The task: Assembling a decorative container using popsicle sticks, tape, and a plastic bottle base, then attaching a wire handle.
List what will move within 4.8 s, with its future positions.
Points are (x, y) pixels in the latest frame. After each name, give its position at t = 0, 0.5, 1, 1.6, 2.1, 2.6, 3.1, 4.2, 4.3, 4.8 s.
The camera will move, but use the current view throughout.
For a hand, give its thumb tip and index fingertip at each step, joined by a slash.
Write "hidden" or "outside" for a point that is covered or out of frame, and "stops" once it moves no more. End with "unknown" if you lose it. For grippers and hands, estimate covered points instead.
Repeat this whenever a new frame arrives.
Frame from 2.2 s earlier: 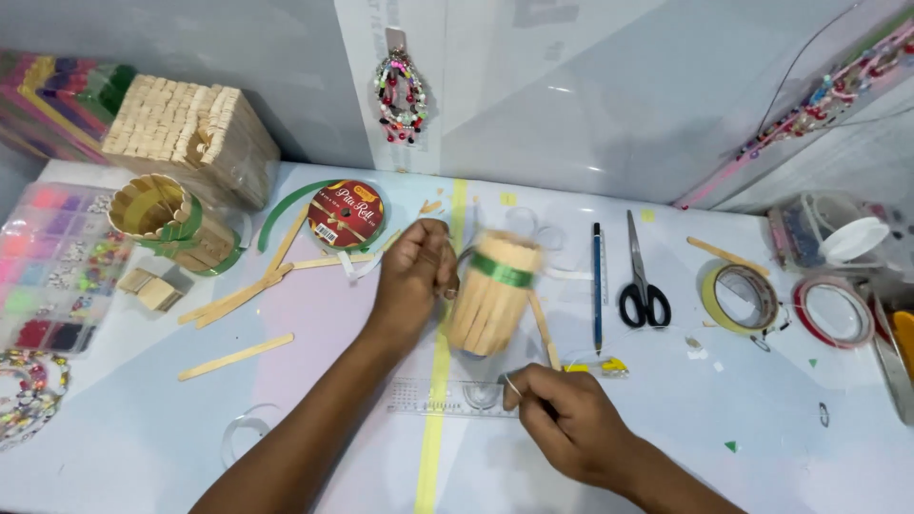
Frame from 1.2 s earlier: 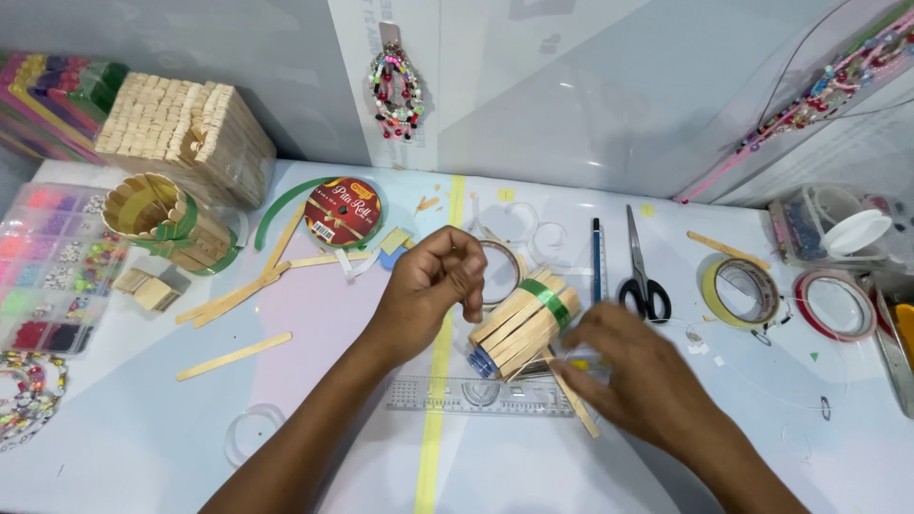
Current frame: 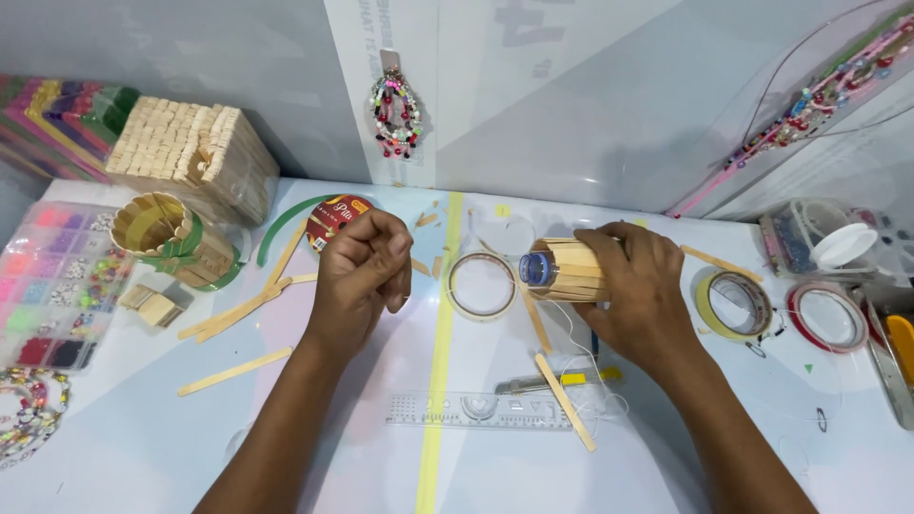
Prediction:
plastic bottle covered in popsicle sticks: (574, 270) (586, 276) (590, 267) (497, 327) (488, 337) (489, 343) (486, 342) (489, 361) (489, 365) (419, 308)
thin white string: (568, 328) (592, 372) (517, 338) hidden hidden hidden hidden hidden hidden hidden
left hand: (405, 237)/(408, 241) (507, 302)/(489, 233) (507, 337)/(524, 349) (552, 402)/(527, 251) (528, 361)/(530, 322) (534, 365)/(528, 332) (524, 358)/(516, 337) (524, 370)/(526, 365) (538, 378)/(519, 372) (415, 267)/(394, 266)
right hand: (573, 293)/(580, 231) (567, 272)/(609, 239) (571, 267)/(618, 232) (474, 378)/(490, 299) (464, 367)/(471, 310) (458, 362)/(451, 311) (463, 359)/(457, 317) (464, 363)/(468, 308) (464, 367)/(472, 302) (481, 364)/(505, 258)

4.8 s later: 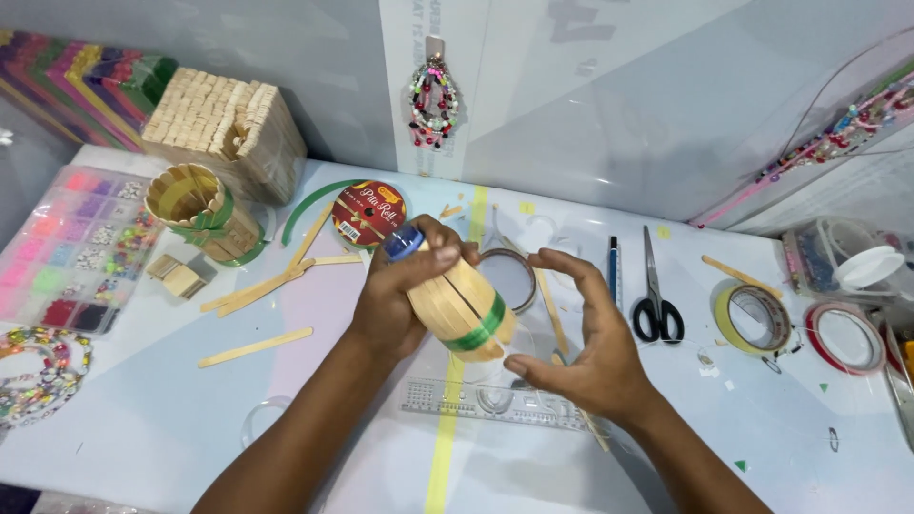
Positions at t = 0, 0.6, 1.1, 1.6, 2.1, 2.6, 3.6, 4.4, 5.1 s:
plastic bottle covered in popsicle sticks: (454, 297) (471, 305) (404, 262) (423, 278) (439, 284) (482, 290) (510, 279) (518, 276) (494, 311)
thin white string: hidden hidden hidden hidden hidden (463, 367) (508, 309) (517, 298) (497, 335)
left hand: (453, 257)/(432, 254) (492, 276)/(474, 264) (417, 221)/(399, 221) (445, 239)/(426, 235) (477, 268)/(461, 243) (533, 313)/(511, 239) (545, 328)/(496, 230) (509, 305)/(493, 293) (471, 299)/(457, 292)
right hand: (510, 358)/(540, 255) (485, 373)/(497, 285) (505, 382)/(484, 368) (524, 356)/(514, 358) (532, 359)/(518, 356) (522, 363)/(514, 358) (528, 313)/(536, 309) (536, 306)/(539, 301) (536, 314)/(530, 309)

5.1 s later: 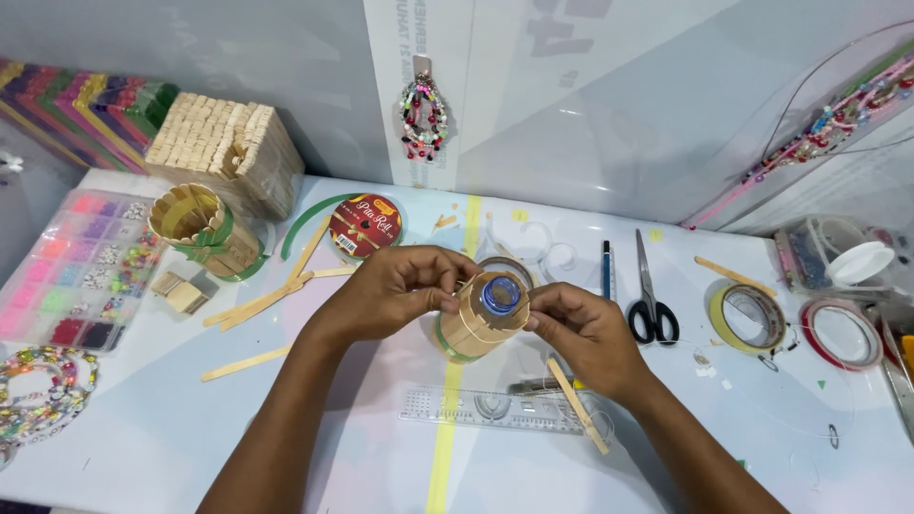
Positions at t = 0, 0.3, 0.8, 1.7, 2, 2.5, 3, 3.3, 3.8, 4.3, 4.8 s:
plastic bottle covered in popsicle sticks: (484, 316) (504, 322) (515, 352) stops
thin white string: (488, 340) (504, 342) (511, 388) (512, 384) (515, 420) (509, 289) (535, 294) (556, 285) (475, 268) (556, 270) (522, 398)
wooden popsicle stick: (577, 405) (577, 405) (577, 405) (577, 405) (577, 405) (589, 397) (711, 335) (783, 358) (779, 360) (770, 367) (770, 367)
left hand: (461, 305)/(447, 299) (479, 310)/(468, 301) (484, 363)/(478, 346) (444, 371)/(441, 359) (415, 398)/(403, 389) (412, 277)/(410, 280) (367, 259)/(361, 263) (349, 242)/(343, 245) (418, 238)/(411, 243) (554, 251)/(547, 260) (428, 385)/(432, 396)
right hand: (527, 318)/(521, 313) (548, 318)/(542, 316) (550, 357)/(545, 356) (585, 396)/(579, 407) (632, 434)/(636, 445) (609, 301)/(602, 307) (711, 327)/(722, 355) (776, 327)/(759, 345) (693, 334)/(685, 304) (568, 283)/(559, 279) (628, 409)/(611, 421)

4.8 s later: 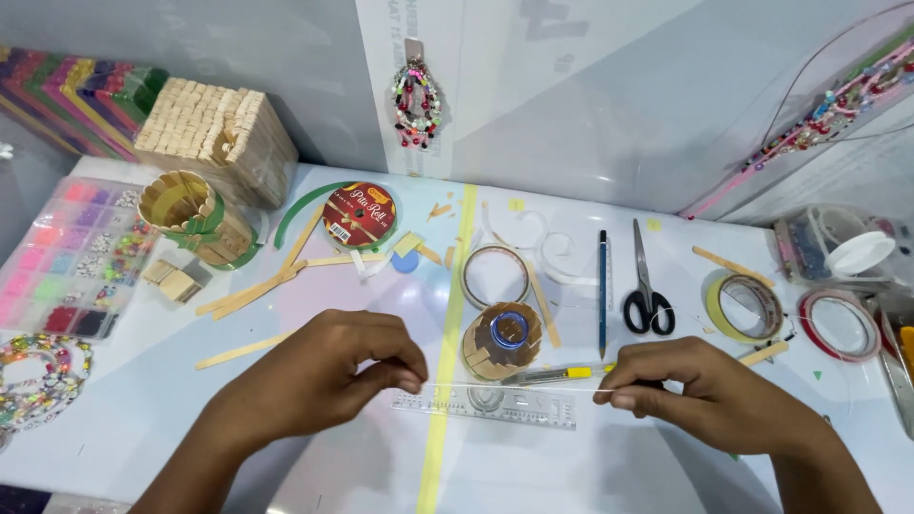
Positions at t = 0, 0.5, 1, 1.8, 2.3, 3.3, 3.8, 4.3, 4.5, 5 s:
thin white string: (511, 387) (496, 376) (496, 374) (478, 301) (495, 299) (508, 309) (533, 286) (535, 284) (541, 287) (541, 289)
left hand: (416, 373)/(420, 384) (419, 300)/(429, 305) (490, 279)/(513, 264) (481, 254)/(521, 226) (508, 302)/(545, 270) (460, 337)/(482, 308) (484, 388)/(498, 302) (485, 379)/(495, 301) (480, 368)/(489, 290) (477, 364)/(489, 286)
right hand: (617, 398)/(601, 410) (577, 300)/(560, 304) (488, 290)/(477, 282) (497, 298)/(492, 296) (498, 296)/(496, 299) (528, 298)/(526, 295) (522, 299)/(515, 298) (527, 291)/(520, 289) (534, 291)/(526, 287) (543, 290)/(540, 287)

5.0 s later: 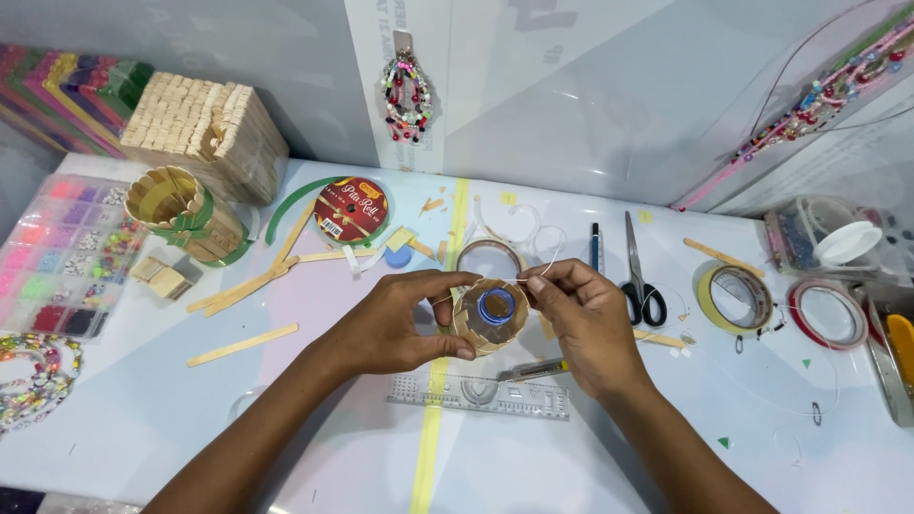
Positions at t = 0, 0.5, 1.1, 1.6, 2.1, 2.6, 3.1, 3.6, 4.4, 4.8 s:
plastic bottle covered in popsicle sticks: (488, 316) (488, 313) (476, 317) (468, 314) (477, 321) (464, 309) (475, 314) (476, 300) (510, 279) (578, 243)
thin white string: (534, 280) (531, 276) (512, 290) (513, 308) (509, 288) (463, 316) (505, 278) (473, 316) (502, 294) (563, 255)
left hand: (470, 354)/(482, 277) (463, 341)/(472, 277) (427, 233)/(437, 264) (448, 217)/(456, 247) (433, 209)/(451, 238) (422, 205)/(438, 233) (417, 208)/(437, 236) (405, 215)/(428, 242) (405, 218)/(433, 237) (505, 292)/(497, 313)
right hand: (536, 280)/(533, 278) (539, 274)/(536, 271) (524, 294)/(524, 292) (525, 312)/(529, 312) (518, 286)/(519, 287) (510, 281)/(509, 279) (514, 272)/(518, 271) (524, 261)/(526, 263) (548, 232)/(547, 230) (606, 196)/(603, 194)

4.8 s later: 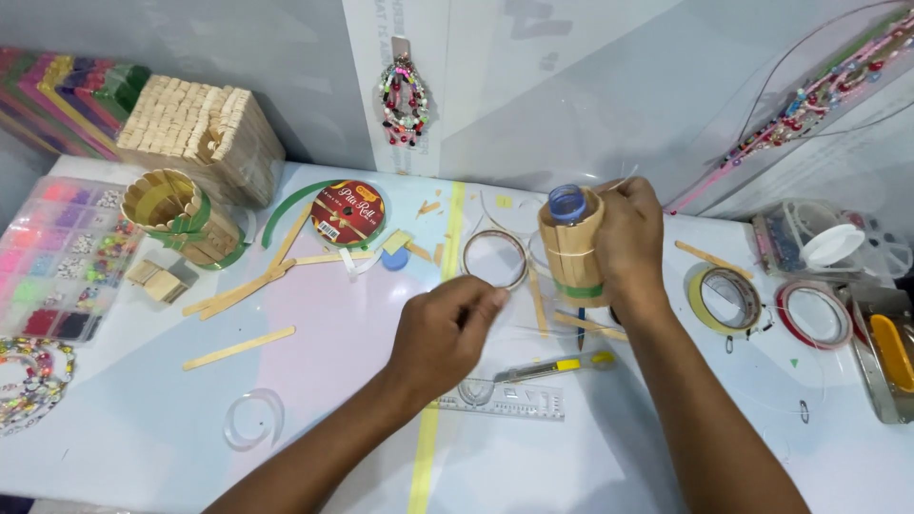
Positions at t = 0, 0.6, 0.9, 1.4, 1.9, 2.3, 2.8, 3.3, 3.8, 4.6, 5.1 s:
plastic bottle covered in popsicle sticks: (574, 244) (518, 299) (500, 304) (519, 246) (479, 301) (462, 310) (486, 330) (483, 330) (483, 323) (476, 302) (474, 302)
thin white string: (560, 256) (514, 267) (508, 276) (522, 353) (499, 350) (491, 352) (499, 363) (479, 305) (483, 287) (472, 349) (508, 341)
left hand: (503, 291)/(496, 312) (533, 266)/(517, 265) (515, 259)/(505, 259) (511, 333)/(505, 350) (460, 268)/(476, 229) (460, 279)/(461, 265) (478, 308)/(471, 304) (490, 319)/(480, 317) (484, 315)/(476, 319) (465, 312)/(448, 316) (467, 308)/(455, 317)
right hand: (602, 198)/(599, 196) (530, 258)/(532, 245) (511, 261)/(514, 259) (543, 198)/(547, 200) (473, 254)/(478, 248) (455, 263)/(460, 262) (461, 273)/(464, 278) (451, 271)/(452, 272) (467, 240)/(461, 227) (489, 369)/(501, 373) (571, 341)/(561, 342)

